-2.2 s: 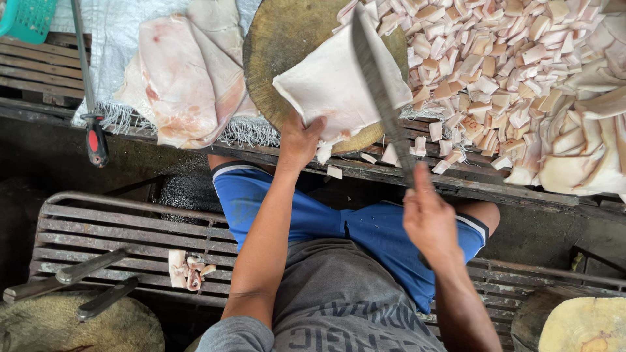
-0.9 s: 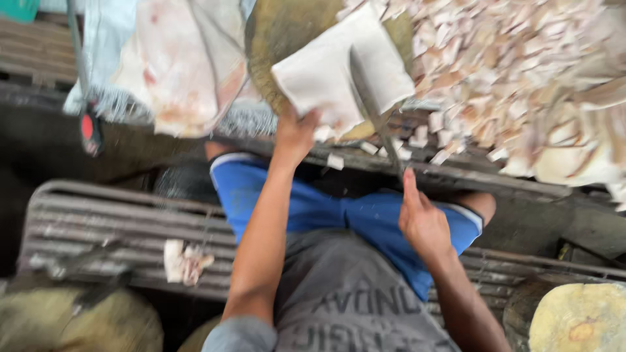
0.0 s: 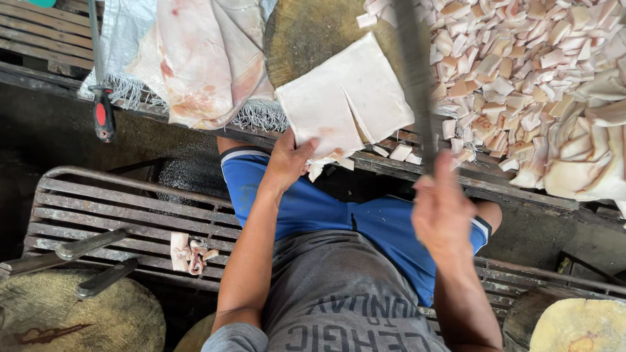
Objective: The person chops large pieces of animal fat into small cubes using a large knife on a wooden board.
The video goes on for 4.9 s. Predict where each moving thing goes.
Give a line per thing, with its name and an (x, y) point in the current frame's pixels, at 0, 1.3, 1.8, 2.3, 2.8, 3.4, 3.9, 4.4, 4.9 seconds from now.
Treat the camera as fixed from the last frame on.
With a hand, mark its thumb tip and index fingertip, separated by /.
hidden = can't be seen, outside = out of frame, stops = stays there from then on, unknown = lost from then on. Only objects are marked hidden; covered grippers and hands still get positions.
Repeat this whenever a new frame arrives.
large machete knife: (421, 103) (367, 126) (457, 159) (456, 160) (426, 125) (604, 201) (429, 110) (389, 117) (390, 115)
large slab of pork fat: (342, 103) (284, 88) (330, 17) (322, 22) stops
rectangular piece of pork fat (strips): hidden (389, 95) (389, 95) (399, 102) (371, 116) (364, 115) (355, 113) (369, 108) (373, 104)
left hand: (316, 141)/(314, 134) (272, 86)/(279, 66) (337, 54)/(314, 18) (398, 76)/(383, 54) (344, 118)/(335, 99) (338, 115)/(328, 100) (337, 111)/(325, 94) (339, 115)/(324, 93) (337, 110)/(325, 88)
right hand: (432, 186)/(451, 157) (382, 186)/(389, 152) (447, 207)/(467, 179) (448, 204)/(468, 175) (427, 196)/(448, 166) (530, 205)/(606, 209) (431, 183)/(448, 152) (404, 188)/(413, 157) (419, 177)/(434, 150)

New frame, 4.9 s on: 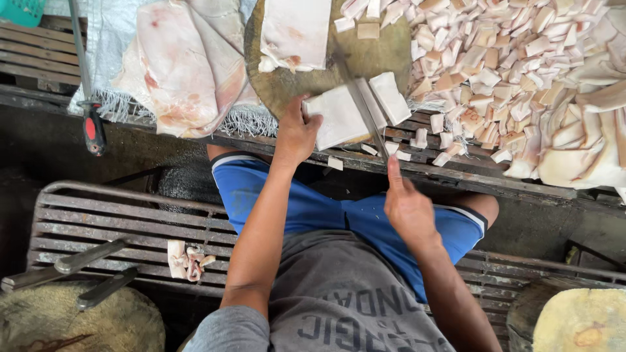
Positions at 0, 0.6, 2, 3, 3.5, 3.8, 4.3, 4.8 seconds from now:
large machete knife: (367, 119) (383, 114) (386, 108) (345, 128) (349, 122) (374, 133) (451, 129) (456, 136)
rectangular piece of pork fat (strips): (350, 110) (342, 116) (353, 112) (361, 101) (361, 101) (371, 90) (391, 91) (391, 102)
left hand: (317, 117)/(305, 97) (313, 120)/(305, 105) (322, 130)/(317, 122) (316, 121)/(298, 111) (300, 112)/(286, 108) (344, 123)/(313, 92) (351, 109)/(395, 83) (350, 116)/(423, 77)
right hand: (402, 178)/(412, 151) (401, 190)/(411, 158) (404, 186)/(417, 157) (381, 195)/(381, 163) (383, 192)/(383, 158) (396, 188)/(398, 155) (440, 188)/(461, 158) (441, 185)/(461, 159)

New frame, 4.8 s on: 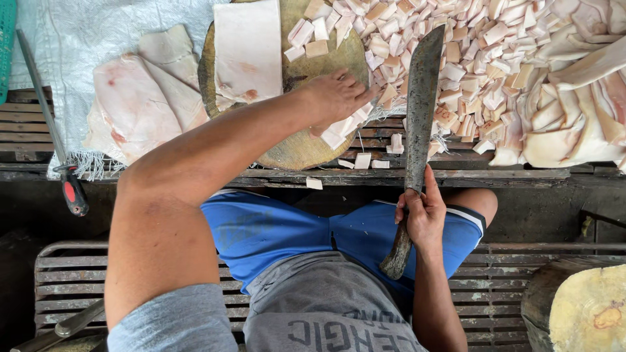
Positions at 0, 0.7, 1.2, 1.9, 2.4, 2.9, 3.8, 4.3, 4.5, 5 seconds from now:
large machete knife: (419, 142) (397, 130) (371, 129) (374, 131) (361, 120) (377, 23) (365, 125) (338, 135) (382, 113) (342, 129)
large slab of pork fat: (248, 51) (248, 51) (248, 51) (268, 53) (260, 9) outside (312, 127) (305, 134) (307, 134) (300, 128)
rectangular piece of pork fat (strips): (346, 119) (221, 70) (220, 81) (248, 74) stops
left hand: (310, 136)/(376, 88) (232, 84)/(206, 38) (220, 39)/(213, 47) (249, 21)/outside outside outside (299, 123)/(293, 112) (293, 144)/(286, 134) (292, 143)/(286, 132) (291, 141)/(282, 127)
right hand: (410, 193)/(428, 164) (394, 186)/(410, 152) (369, 182)/(379, 147) (372, 180)/(384, 150) (376, 174)/(384, 142) (397, 74)/(401, 45) (382, 187)/(390, 154) (367, 196)/(364, 166) (406, 197)/(415, 172) (382, 209)/(380, 176)

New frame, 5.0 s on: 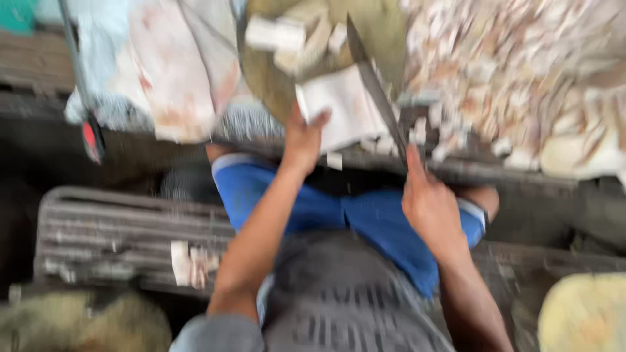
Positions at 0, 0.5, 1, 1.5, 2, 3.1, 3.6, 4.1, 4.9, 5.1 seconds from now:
large machete knife: (387, 112) (530, 127) (385, 119) (375, 129) (367, 134) (444, 140) (424, 146) (407, 172) (401, 131) (413, 163)
large slab of pork fat: (340, 108) (334, 126) (322, 131) (309, 127) (300, 133) (303, 118) (303, 118) (338, 119) (359, 73) (359, 73)
ragged strip of fat trimming: hidden (378, 107) (378, 107) (378, 107) (378, 107) (398, 86) (392, 92) (384, 44) (429, 38) (375, 22)
left hand: (331, 119)/(324, 104) (320, 135)/(310, 121) (315, 139)/(305, 125) (298, 137)/(288, 127) (291, 139)/(280, 127) (376, 100)/(387, 73) (384, 104)/(377, 75) (401, 47)/(383, 32) (448, 4)/(431, 11) unknown
right hand: (415, 197)/(419, 163) (465, 206)/(512, 190) (400, 187)/(408, 155) (394, 197)/(400, 167) (388, 202)/(392, 167) (433, 194)/(454, 165) (419, 196)/(437, 167) (427, 232)/(432, 201) (426, 179)/(419, 143) (430, 209)/(435, 177)

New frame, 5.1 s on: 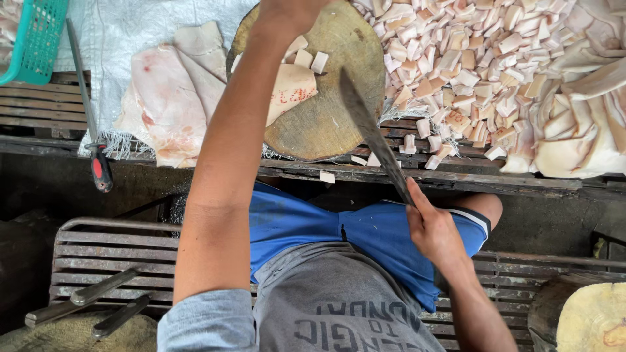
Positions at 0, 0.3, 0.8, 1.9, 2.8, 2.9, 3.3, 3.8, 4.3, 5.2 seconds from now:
large machete knife: (389, 164) (407, 173) (414, 150) (403, 144) (401, 142) (401, 140) (383, 129) (345, 136) (532, 208) (343, 134)
large slab of pork fat: (290, 88) (286, 86) (346, 75) (334, 104) (334, 104) (338, 101) (320, 118) (316, 120) (314, 115) (303, 131)
ragged strip of fat trimming: (342, 33) (275, 20) stops
right hand: (409, 208)/(411, 176) (415, 219)/(426, 190) (415, 205)/(428, 172) (409, 196)/(420, 163) (406, 192)/(417, 160) (407, 193)/(417, 159) (400, 194)/(408, 161) (374, 194)/(371, 164) (398, 182)/(400, 156) (369, 197)/(374, 167)

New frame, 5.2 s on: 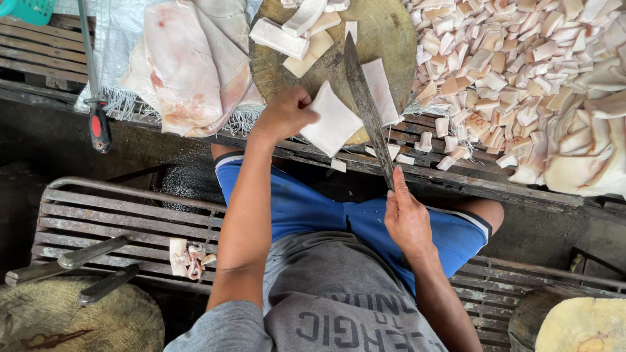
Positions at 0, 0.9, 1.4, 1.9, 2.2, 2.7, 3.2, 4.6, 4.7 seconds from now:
large machete knife: (374, 127) (378, 119) (368, 121) (398, 106) (554, 174) (390, 116) (359, 118) (454, 131) (453, 135)
large slab of pork fat: (331, 119) (343, 116) (340, 117) (346, 113) (340, 116) (338, 114) (330, 117) (374, 118) (379, 116)
left hand: (316, 115)/(309, 104) (336, 138)/(330, 138) (333, 138)/(333, 130) (333, 123)/(333, 125) (333, 124)/(334, 128) (333, 123)/(331, 122) (315, 124)/(298, 132) (346, 141)/(400, 93) (347, 140)/(394, 90)
right hand: (391, 195)/(401, 165) (403, 191)/(415, 158) (387, 188)/(392, 157) (415, 189)/(431, 159) (440, 187)/(471, 166) (401, 187)/(412, 154) (394, 186)/(399, 156) (437, 189)/(463, 160) (435, 191)/(461, 163)

